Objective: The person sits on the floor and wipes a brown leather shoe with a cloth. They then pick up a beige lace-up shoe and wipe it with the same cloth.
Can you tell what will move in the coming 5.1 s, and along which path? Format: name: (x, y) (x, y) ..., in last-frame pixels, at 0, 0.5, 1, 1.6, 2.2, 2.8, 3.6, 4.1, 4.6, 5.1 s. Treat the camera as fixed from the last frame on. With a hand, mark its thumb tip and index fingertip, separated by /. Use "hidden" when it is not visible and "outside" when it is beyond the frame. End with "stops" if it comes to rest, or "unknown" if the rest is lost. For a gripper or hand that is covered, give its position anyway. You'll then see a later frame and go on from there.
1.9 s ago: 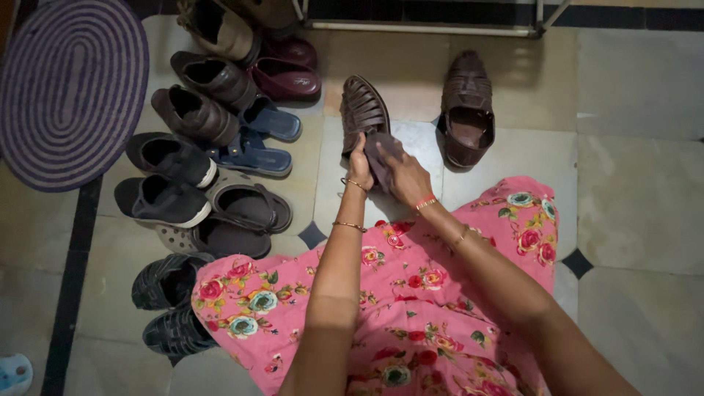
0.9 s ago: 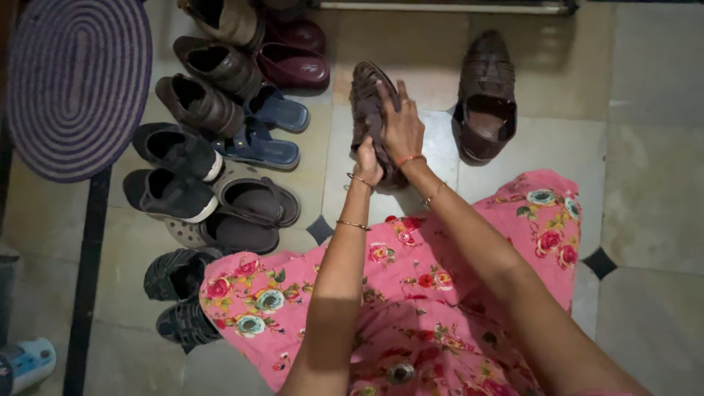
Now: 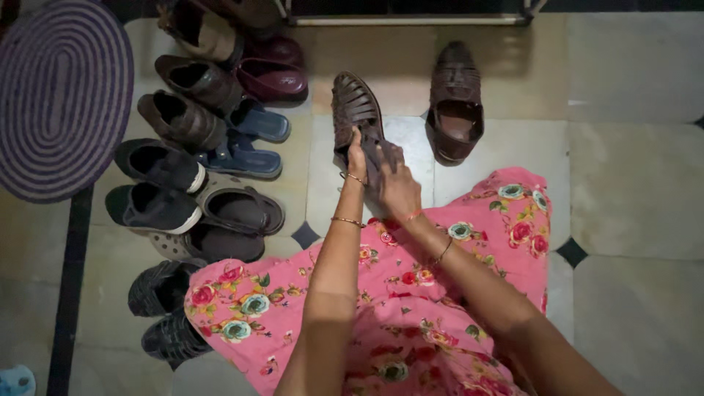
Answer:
brown woven leather shoe: (357, 119) (364, 125) (339, 150) (362, 173) (357, 179) (364, 173) (361, 172) (358, 93) (365, 101) (383, 111)
dark purple-brown cloth: (381, 160) (409, 156) (401, 128) (360, 104) (367, 139) (355, 103) (373, 160) (382, 166) (444, 136) (447, 130)
left hand: (353, 126)/(374, 128) (392, 161)/(385, 152) (388, 153)/(385, 143) (342, 112)/(351, 111) (344, 124)/(347, 125) (343, 124)/(348, 120) (350, 119)/(355, 121) (380, 97)/(366, 79) (376, 145)/(373, 145) (416, 154)/(410, 129)
right hand: (383, 176)/(381, 145) (402, 173)/(415, 146) (410, 137)/(409, 120) (365, 114)/(363, 97) (366, 151)/(366, 125) (346, 109)/(359, 88) (379, 164)/(377, 144) (398, 164)/(397, 152) (460, 142)/(475, 128) (466, 135)/(474, 132)

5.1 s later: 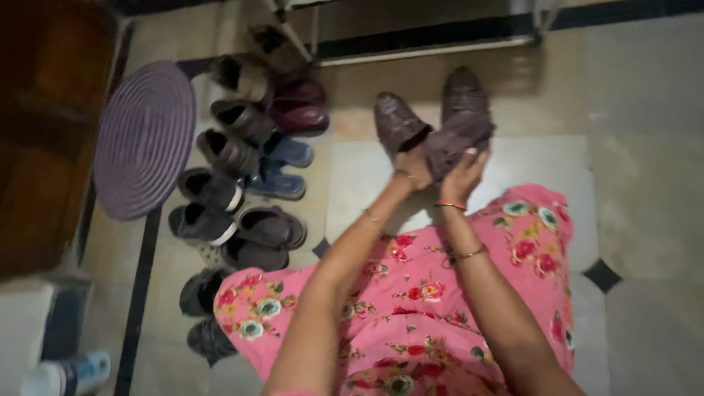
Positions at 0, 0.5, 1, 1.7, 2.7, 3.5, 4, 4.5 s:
brown woven leather shoe: (400, 130) (445, 108) (464, 107) stops
brown woven leather shoe: (465, 108) (492, 97) (513, 109) stops
dark purple-brown cloth: (454, 145) (490, 136) (490, 135) (444, 143) (430, 148) (427, 150) (416, 153) (408, 122)
beige lace-up shoe: (278, 51) (278, 51) (278, 51) (278, 51) (316, 106) (370, 163) (371, 156) (394, 183)
left hand: (429, 170)/(424, 146) (482, 148)/(483, 139) (431, 131)/(436, 108) (274, 78)/(254, 49) (327, 146)/(332, 132) (392, 188)/(376, 186) (371, 151)/(367, 148) (424, 193)/(420, 186)
right hand: (472, 149)/(485, 146) (505, 143)/(523, 137) (500, 146)/(517, 146) (455, 142)/(469, 134) (444, 148)/(455, 138) (440, 147)/(447, 137) (431, 149)/(433, 140) (417, 128)/(403, 113)

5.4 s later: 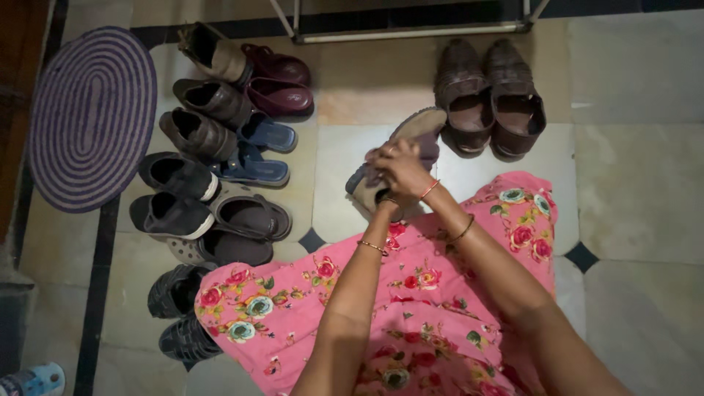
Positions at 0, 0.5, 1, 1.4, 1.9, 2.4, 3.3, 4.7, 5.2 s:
dark purple-brown cloth: (407, 157) (400, 146) (397, 108) (387, 150) (380, 151) (415, 88) (391, 144) (389, 134) (415, 99)
beige lace-up shoe: (394, 163) (392, 154) (379, 152) (384, 141) (384, 134) (385, 143) (395, 130) (397, 139) (392, 136)
left hand: (417, 184)/(409, 169) (410, 166)/(399, 157) (402, 156)/(399, 162) (387, 150)/(372, 142) (394, 160)/(372, 143) (407, 150)/(409, 159) (407, 149)/(391, 147) (412, 139)/(408, 138) (405, 128)/(412, 127)
right hand: (384, 177)/(371, 165) (388, 173)/(371, 162) (394, 124)/(379, 112) (370, 179)/(349, 167) (373, 189)/(359, 184) (416, 98)/(404, 95) (377, 178)/(370, 176) (379, 159)/(370, 156) (422, 101)/(422, 89)

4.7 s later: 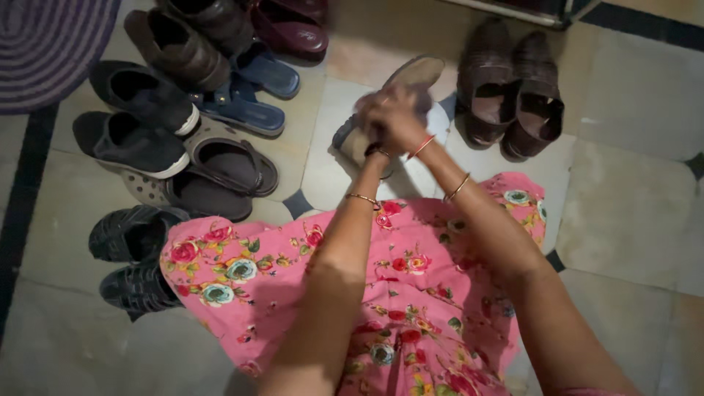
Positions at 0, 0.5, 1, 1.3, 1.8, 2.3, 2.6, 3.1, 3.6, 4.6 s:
dark purple-brown cloth: (394, 108) (426, 77) (398, 129) (398, 126) (395, 77) (392, 123) (383, 114) (381, 67) (384, 103) (376, 66)
beige lace-up shoe: (387, 116) (385, 110) (378, 145) (378, 144) (380, 138) (376, 130) stops
left hand: (402, 119)/(395, 117) (399, 106)/(403, 106) (383, 128)/(391, 125) (374, 127)/(383, 124) (357, 123)/(374, 115) (346, 117)/(370, 107) (360, 113)/(369, 108) (374, 118)/(377, 120) (371, 117)/(373, 117) (375, 116)/(379, 116)
right hand: (376, 133)/(368, 128) (432, 82)/(436, 68) (396, 142)/(400, 119) (397, 139)/(401, 115) (392, 86)/(393, 63) (392, 140)/(391, 113) (388, 127)/(384, 101) (386, 74)/(382, 50) (385, 116)/(383, 91) (383, 79)/(374, 52)

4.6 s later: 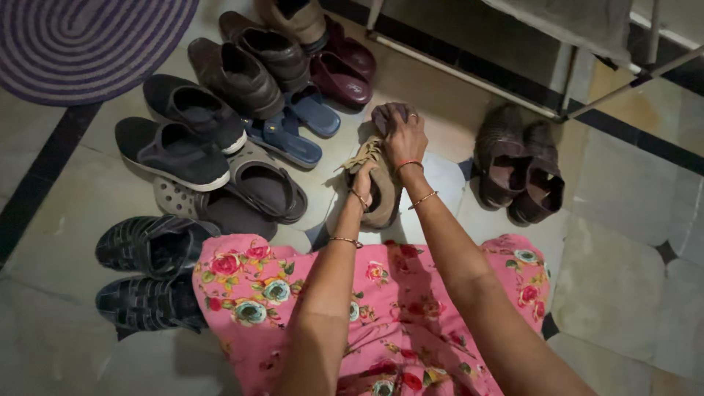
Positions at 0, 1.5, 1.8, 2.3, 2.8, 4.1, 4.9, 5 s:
dark purple-brown cloth: (391, 118) (387, 117) (390, 129) (388, 173) (390, 126) (393, 163) (392, 119) (392, 124)
right hand: (394, 129)/(392, 107) (393, 127)/(390, 105) (393, 145)/(399, 130) (394, 186)/(396, 170) (394, 135)/(394, 117) (395, 177)/(397, 162) (395, 125)/(394, 110) (394, 134)/(394, 119)

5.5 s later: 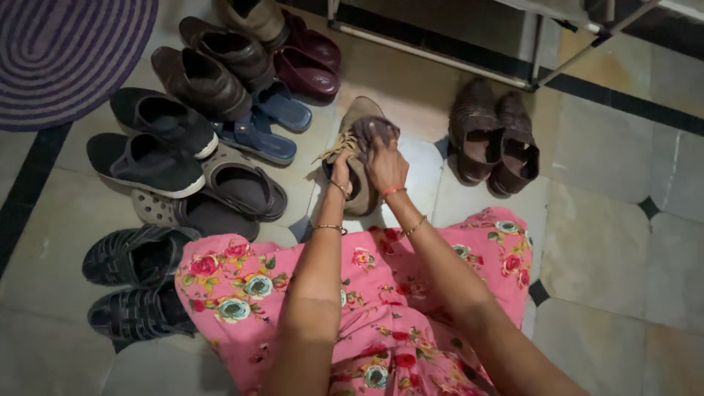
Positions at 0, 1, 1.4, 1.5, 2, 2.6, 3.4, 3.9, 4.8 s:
dark purple-brown cloth: (374, 133) (368, 102) (374, 129) (373, 134) (370, 170) (365, 108) (364, 169) (366, 143) (365, 144)
beige lace-up shoe: (357, 153) (356, 155) (353, 155) (353, 155) (352, 147) (347, 153) (349, 148) (346, 153) (342, 152)
left hand: (350, 150)/(356, 146) (349, 149)/(354, 147) (348, 149)/(352, 148) (346, 148)/(350, 148) (337, 149)/(346, 148) (334, 152)/(342, 149) (330, 150)/(340, 149) (332, 154)/(341, 148) (324, 152)/(332, 147)
right hand: (373, 149)/(372, 125) (375, 107)/(372, 87) (371, 140)/(372, 119) (372, 146)/(373, 124) (369, 183)/(373, 158) (373, 115)/(375, 99) (363, 190)/(363, 163) (367, 149)/(366, 129) (363, 162)/(361, 137)

